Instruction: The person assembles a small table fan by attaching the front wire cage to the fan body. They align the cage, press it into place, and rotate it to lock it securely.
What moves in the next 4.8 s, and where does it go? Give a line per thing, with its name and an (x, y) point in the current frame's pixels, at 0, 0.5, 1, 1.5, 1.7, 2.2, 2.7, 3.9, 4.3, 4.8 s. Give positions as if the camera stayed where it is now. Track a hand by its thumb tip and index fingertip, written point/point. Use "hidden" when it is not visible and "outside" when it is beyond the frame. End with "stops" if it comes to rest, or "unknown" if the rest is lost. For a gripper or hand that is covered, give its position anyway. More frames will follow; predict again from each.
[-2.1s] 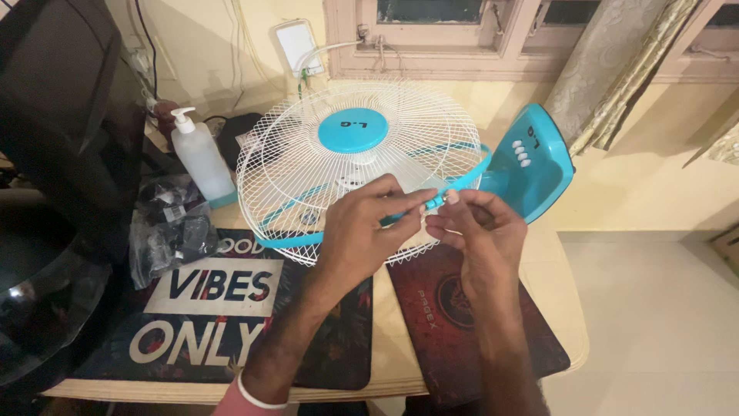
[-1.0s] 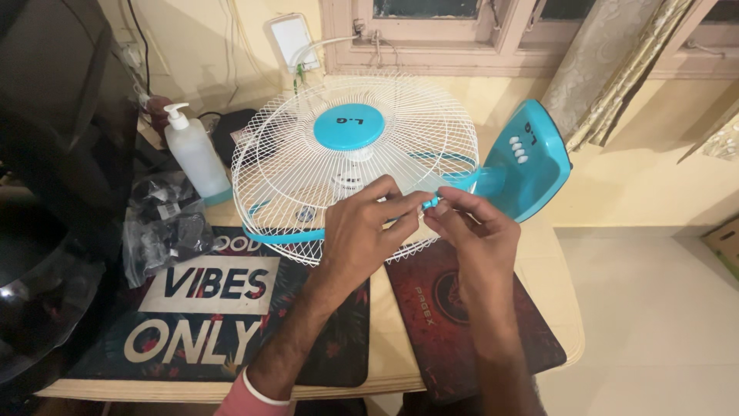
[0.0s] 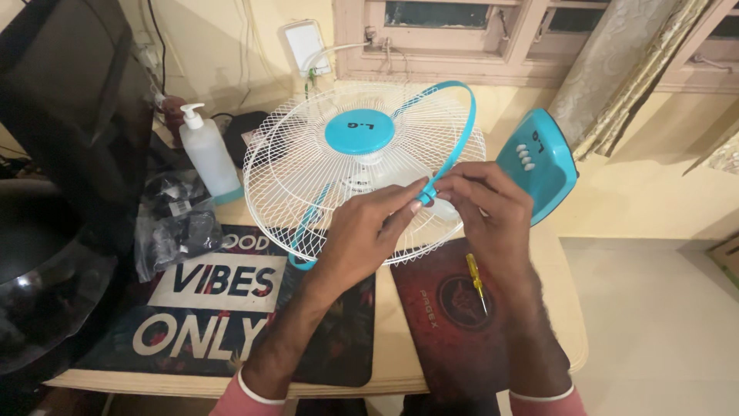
left hand: (420, 206)/(431, 174) (415, 213)/(430, 190) stops

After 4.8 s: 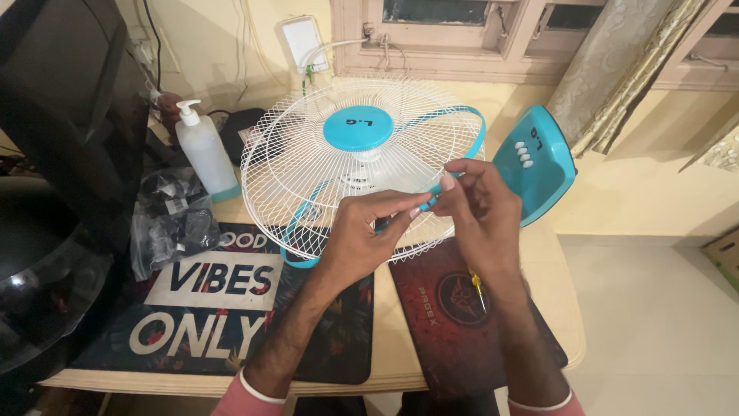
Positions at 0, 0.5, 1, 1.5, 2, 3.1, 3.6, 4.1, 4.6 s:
turquoise plastic rim ring: (383, 186) (384, 187) (384, 189) (385, 195) (372, 174) (358, 152) (380, 126) (374, 158) (374, 159)
left hand: (413, 214)/(429, 192) (416, 216)/(429, 194) (413, 215)/(428, 195) (423, 227)/(443, 206) (424, 247)/(451, 228) (430, 239)/(454, 211) (420, 229)/(435, 207) (229, 195)/(244, 197) (249, 209)/(249, 201)
right hand: (445, 178)/(449, 164) (439, 186)/(450, 167) (442, 192)/(449, 174) (468, 168)/(492, 150) (475, 180)/(480, 155) (476, 162)/(467, 141) (505, 168)/(491, 161) (498, 183)/(485, 174) (490, 183)/(476, 168)

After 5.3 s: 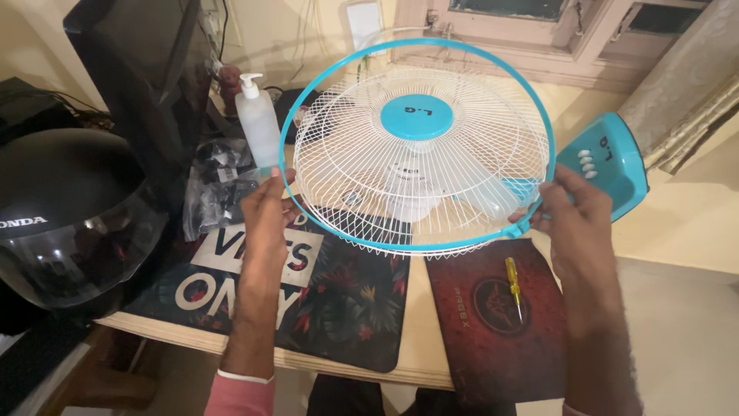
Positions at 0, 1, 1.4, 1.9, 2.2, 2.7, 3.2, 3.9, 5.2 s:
turquoise plastic rim ring: (417, 144) (413, 134) (415, 120) (412, 116) (415, 117) (410, 130) (414, 151) (410, 156) (527, 32)
white wire front fan cage with turquoise center cap: (417, 136) (417, 136) (409, 138) (409, 138) (412, 139) (412, 139) (408, 139) (401, 135) (490, 16)
left hand: (276, 172)/(293, 173) (304, 174)/(301, 157) (302, 172)/(294, 153) (304, 175)/(294, 154) (307, 173)/(297, 151) (289, 170)/(291, 155) (283, 178)/(291, 166) (283, 186)/(292, 173) (339, 71)/(349, 67)
right hand: (546, 184)/(532, 165) (533, 170)/(538, 162) (529, 171)/(536, 159) (530, 173)/(538, 161) (532, 173)/(541, 163) (535, 170)/(542, 162) (536, 176)/(546, 170) (532, 164)/(536, 160) (696, 11)/(705, 10)

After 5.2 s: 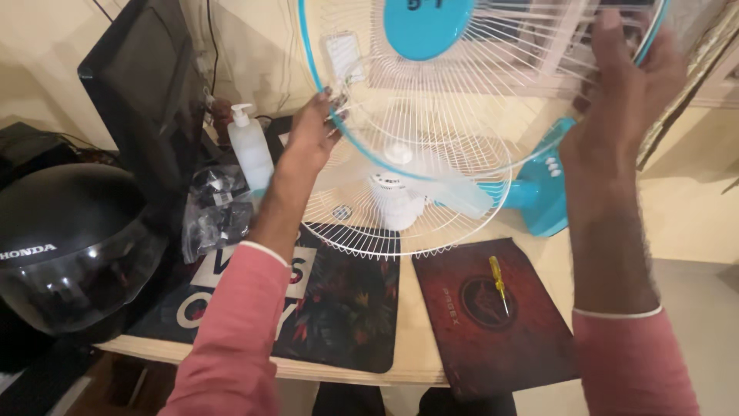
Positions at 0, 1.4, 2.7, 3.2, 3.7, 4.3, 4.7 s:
turquoise plastic rim ring: (483, 52) (422, 182) (417, 182) (392, 177) (395, 178) (438, 156) (434, 167)
white wire front fan cage with turquoise center cap: (450, 40) (426, 165) (427, 166) (422, 162) (424, 165) stops
left hand: (321, 96)/(330, 91) (308, 101)/(318, 120) (317, 111)/(320, 111) (310, 119)/(312, 108) (316, 116)/(316, 106) stops
right hand: (610, 29)/(621, 27) (482, 277)/(471, 246) (480, 280)/(468, 265) (526, 231)/(536, 216) (499, 252)/(493, 226) (593, 171)/(570, 166) (582, 173)/(568, 172)

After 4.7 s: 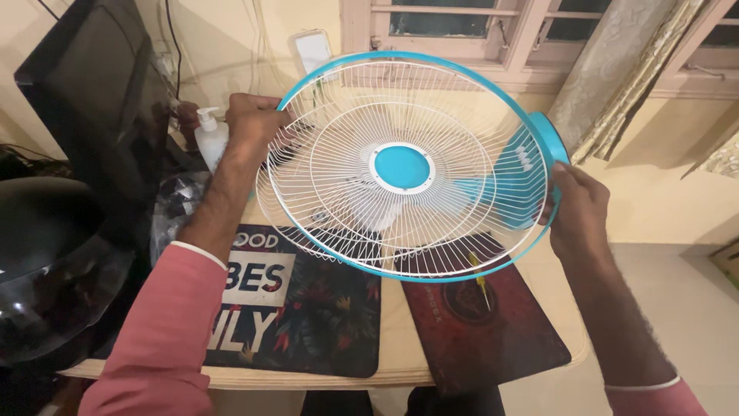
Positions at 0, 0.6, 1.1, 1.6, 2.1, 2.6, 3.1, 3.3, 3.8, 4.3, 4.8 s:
turquoise plastic rim ring: (413, 165) (408, 168) (406, 166) (408, 171) (409, 169) (408, 172) (401, 179) stops
left hand: (289, 115)/(288, 108) (291, 115)/(284, 105) (292, 97)/(282, 119) (288, 108)/(284, 120) (294, 101)/(283, 126) (326, 71)/(319, 73) (379, 60)/(375, 60) (376, 61)/(376, 58) stops
right hand: (559, 166)/(545, 165) (549, 166)/(539, 164) (548, 163)/(542, 156) (549, 160)/(543, 152) (548, 159)/(538, 156) (543, 163)/(534, 160) (540, 161)/(527, 155) (538, 161)/(527, 160) (541, 158)/(531, 155) (535, 159)/(533, 148) (535, 161)/(534, 150)

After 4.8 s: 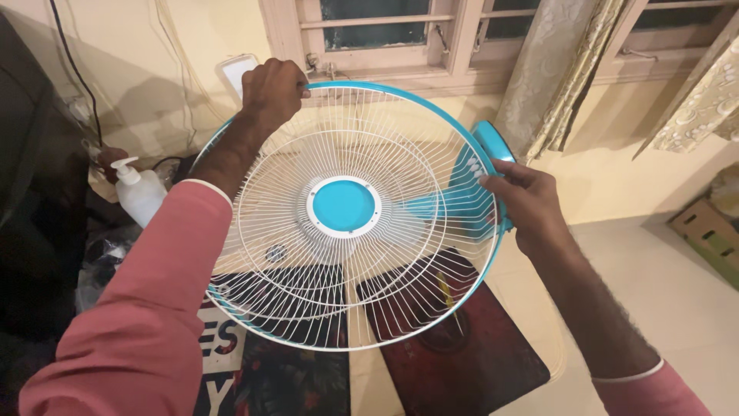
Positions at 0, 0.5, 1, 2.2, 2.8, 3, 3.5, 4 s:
turquoise plastic rim ring: (348, 215) (347, 213) (363, 225) (363, 236) (337, 216) (339, 217) (341, 196) (347, 214)
left hand: (303, 91)/(303, 87) (304, 91)/(302, 87) (282, 100)/(273, 80) (233, 273)/(225, 264) (164, 229)/(181, 211) (162, 220)/(184, 208) (191, 224)/(194, 209) (195, 216)/(179, 236)
right hand: (484, 181)/(482, 167) (484, 183)/(478, 175) (488, 203)/(479, 182) (480, 199)/(475, 184) (479, 196)/(473, 190) (477, 198)/(474, 189) (480, 182)/(474, 179) (483, 182)/(478, 182)

